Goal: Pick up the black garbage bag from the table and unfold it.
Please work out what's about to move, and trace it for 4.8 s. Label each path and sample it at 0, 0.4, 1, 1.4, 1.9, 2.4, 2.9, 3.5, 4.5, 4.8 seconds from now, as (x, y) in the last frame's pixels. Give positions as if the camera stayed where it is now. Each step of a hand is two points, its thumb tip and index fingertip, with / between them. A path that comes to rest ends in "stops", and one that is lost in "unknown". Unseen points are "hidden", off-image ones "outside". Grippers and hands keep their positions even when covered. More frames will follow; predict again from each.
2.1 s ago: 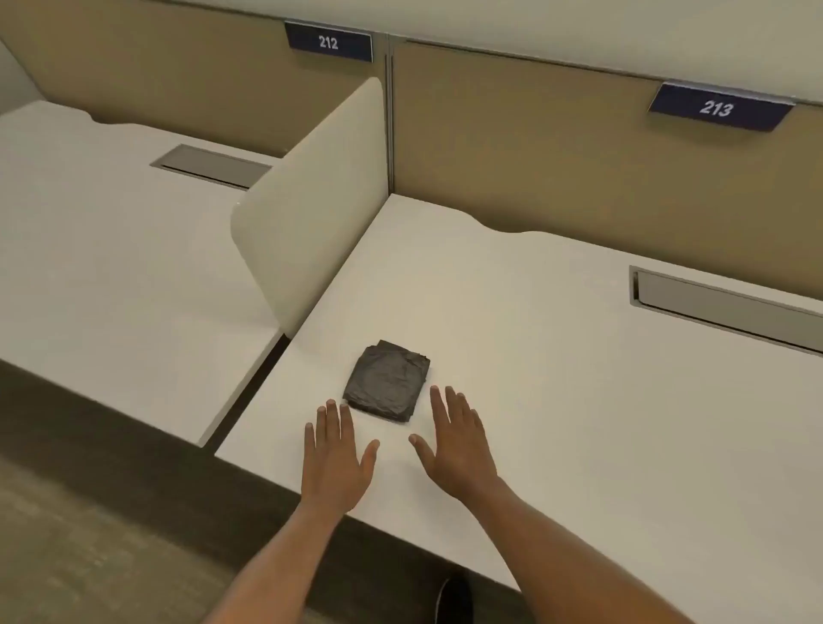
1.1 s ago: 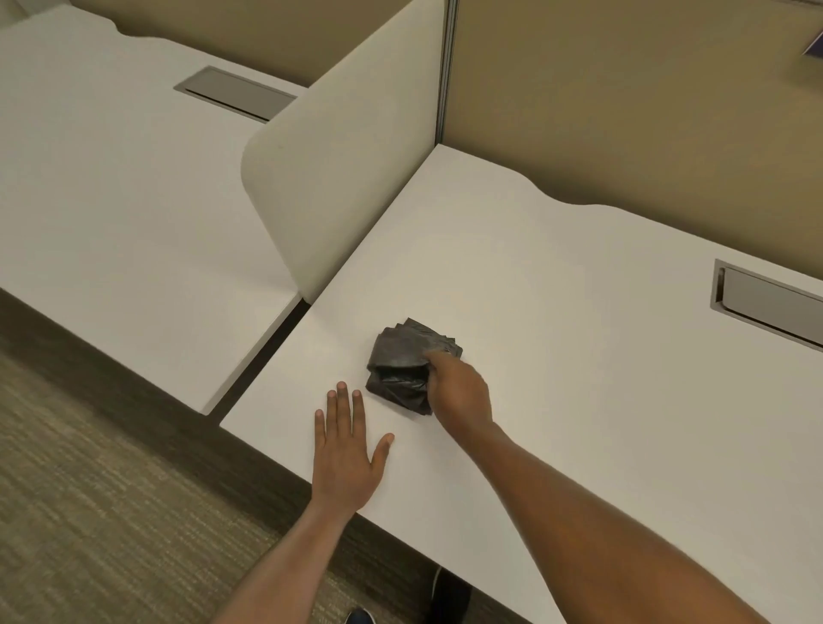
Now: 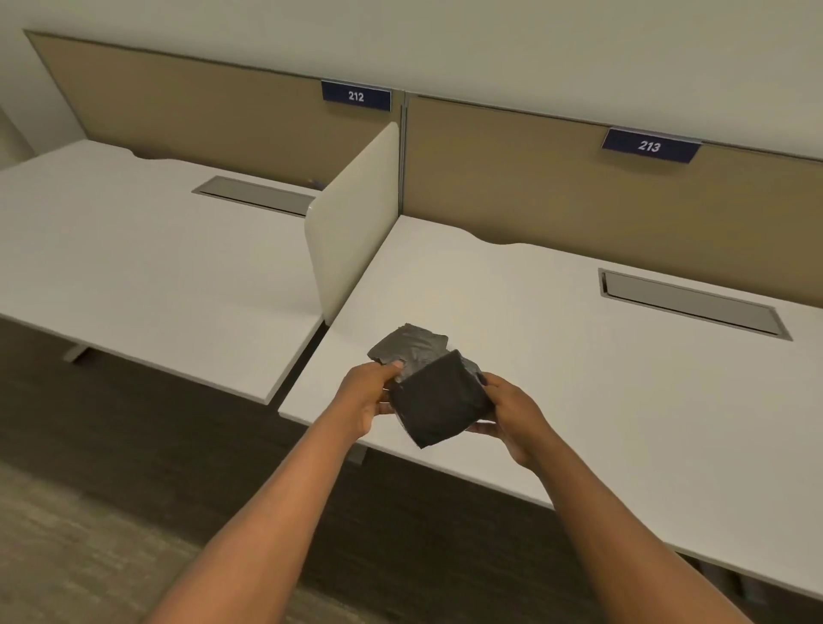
black garbage bag: (432, 389) (437, 445) outside outside outside outside hidden outside outside outside
left hand: (400, 363)/(400, 369) (406, 421)/(408, 419) outside outside outside outside outside outside outside outside
right hand: (476, 383)/(461, 378) (520, 465)/(522, 454) outside outside outside outside unknown

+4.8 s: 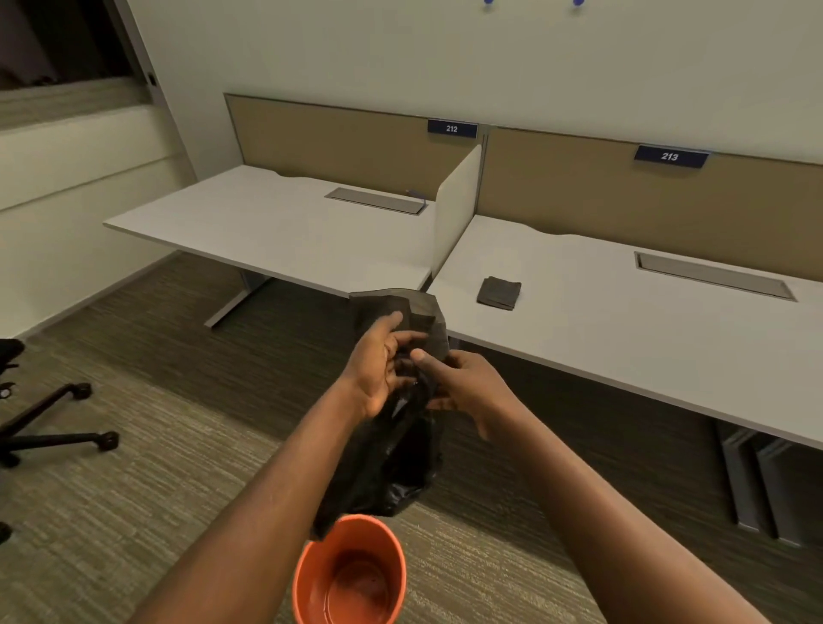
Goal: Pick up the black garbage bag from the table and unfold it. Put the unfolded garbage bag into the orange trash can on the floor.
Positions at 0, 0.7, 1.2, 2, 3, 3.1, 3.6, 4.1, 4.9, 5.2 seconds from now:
black garbage bag: (396, 425) (417, 408) (411, 398) (424, 451) (396, 447) (395, 494) (386, 440) (399, 529) (339, 557) (337, 560)
left hand: (400, 320)/(428, 340) (386, 350)/(389, 348) (316, 373)/(328, 370) (364, 349)/(381, 342) (341, 478)/(343, 486) (332, 461)/(340, 468) (288, 393)/(316, 392) (288, 452)/(305, 462) (275, 507)/(281, 520) (282, 519)/(288, 532)
right hand: (413, 356)/(414, 368) (478, 355)/(462, 356) (499, 360)/(484, 360) (467, 407)/(479, 393) (444, 449)/(442, 440) (447, 425)/(446, 431) (455, 388)/(440, 395) (447, 429)/(436, 437) (365, 474)/(368, 486) (360, 479)/(362, 497)

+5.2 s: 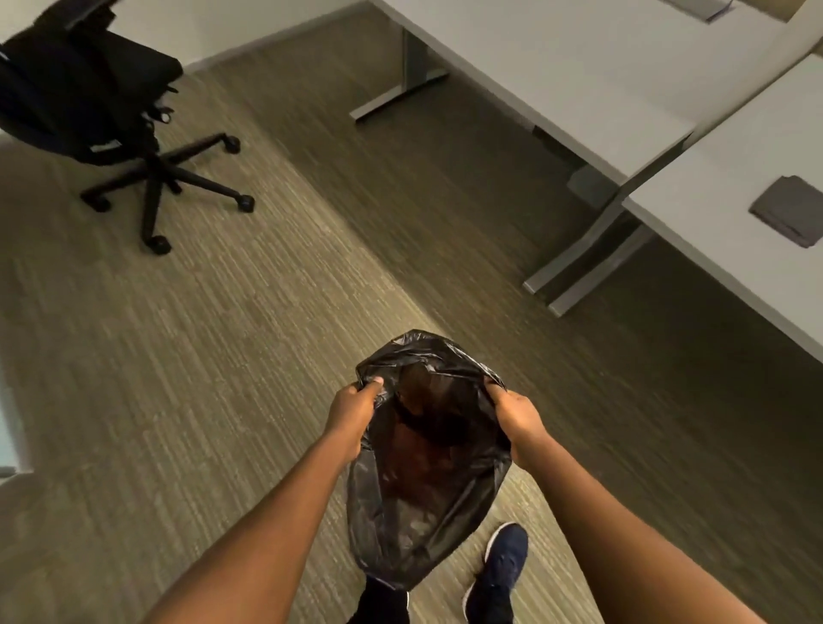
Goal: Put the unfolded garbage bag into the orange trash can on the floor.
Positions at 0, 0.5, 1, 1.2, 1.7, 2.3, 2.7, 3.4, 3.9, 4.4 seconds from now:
black garbage bag: (424, 453) (434, 451) (422, 446) (419, 443) (415, 422) (413, 438) stops
left hand: (380, 379)/(381, 393) (396, 405)/(398, 414) (383, 415)/(384, 425) (378, 408)/(376, 418) (368, 379)/(367, 397) (362, 435)/(366, 447) (358, 440)/(366, 447) (358, 466)/(366, 466) (391, 504)/(389, 502) (360, 477)/(367, 472)
right hand: (482, 384)/(475, 402) (470, 399)/(467, 417) (458, 401)/(456, 418) (454, 392)/(454, 407) (453, 369)/(456, 382) (456, 405)/(461, 416) (462, 416)/(468, 423) (475, 475)/(475, 476) (465, 484)/(466, 487) (478, 446)/(473, 450)

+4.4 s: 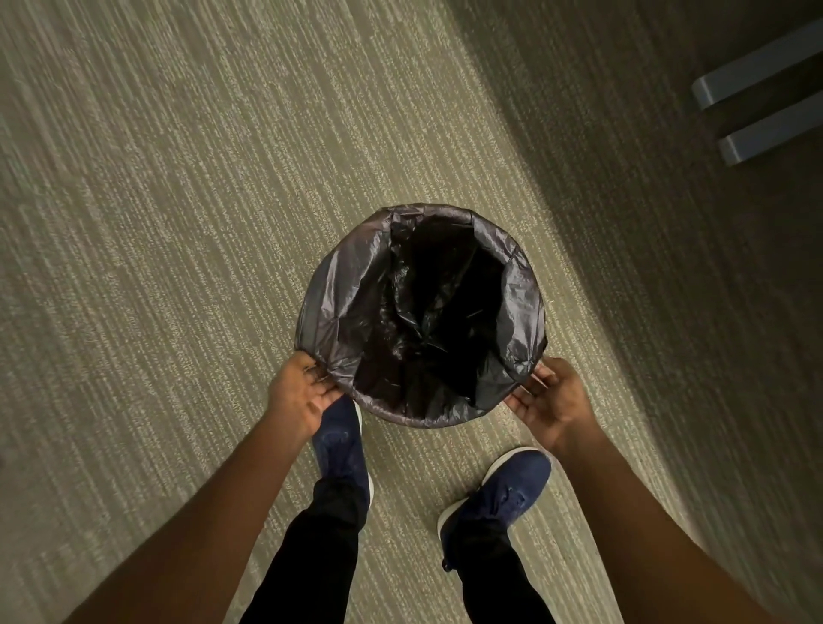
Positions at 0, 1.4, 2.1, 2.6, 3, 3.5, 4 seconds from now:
black garbage bag: (427, 315) (438, 306) (496, 292) (479, 249) (525, 211) outside outside
orange trash can: (430, 315) (437, 305) (491, 288) (481, 246) (539, 205) outside outside
left hand: (315, 359)/(330, 353) (363, 350)/(361, 329) (364, 338)/(373, 306) (380, 310)/(378, 279) (404, 278)/(399, 236) (623, 189)/(606, 196) (796, 187)/(811, 161)
right hand: (535, 361)/(525, 365) (560, 321)/(520, 333) (463, 277)/(458, 290) (435, 300)/(438, 291) (618, 290)/(601, 297) outside/(812, 304) outside/(821, 230)

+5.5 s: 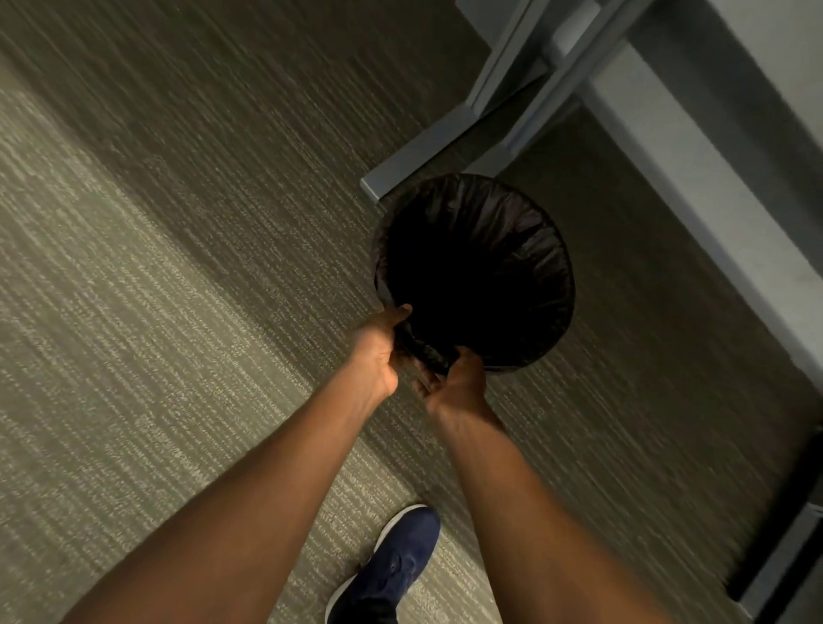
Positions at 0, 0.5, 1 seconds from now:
black garbage bag: (475, 272) (504, 251) (538, 225)
orange trash can: (475, 274) (504, 253) (527, 237)
left hand: (415, 312)/(415, 312) (441, 289)/(450, 292) (464, 312)/(440, 310)
right hand: (448, 342)/(432, 339) (477, 318)/(460, 317) (517, 275)/(486, 275)

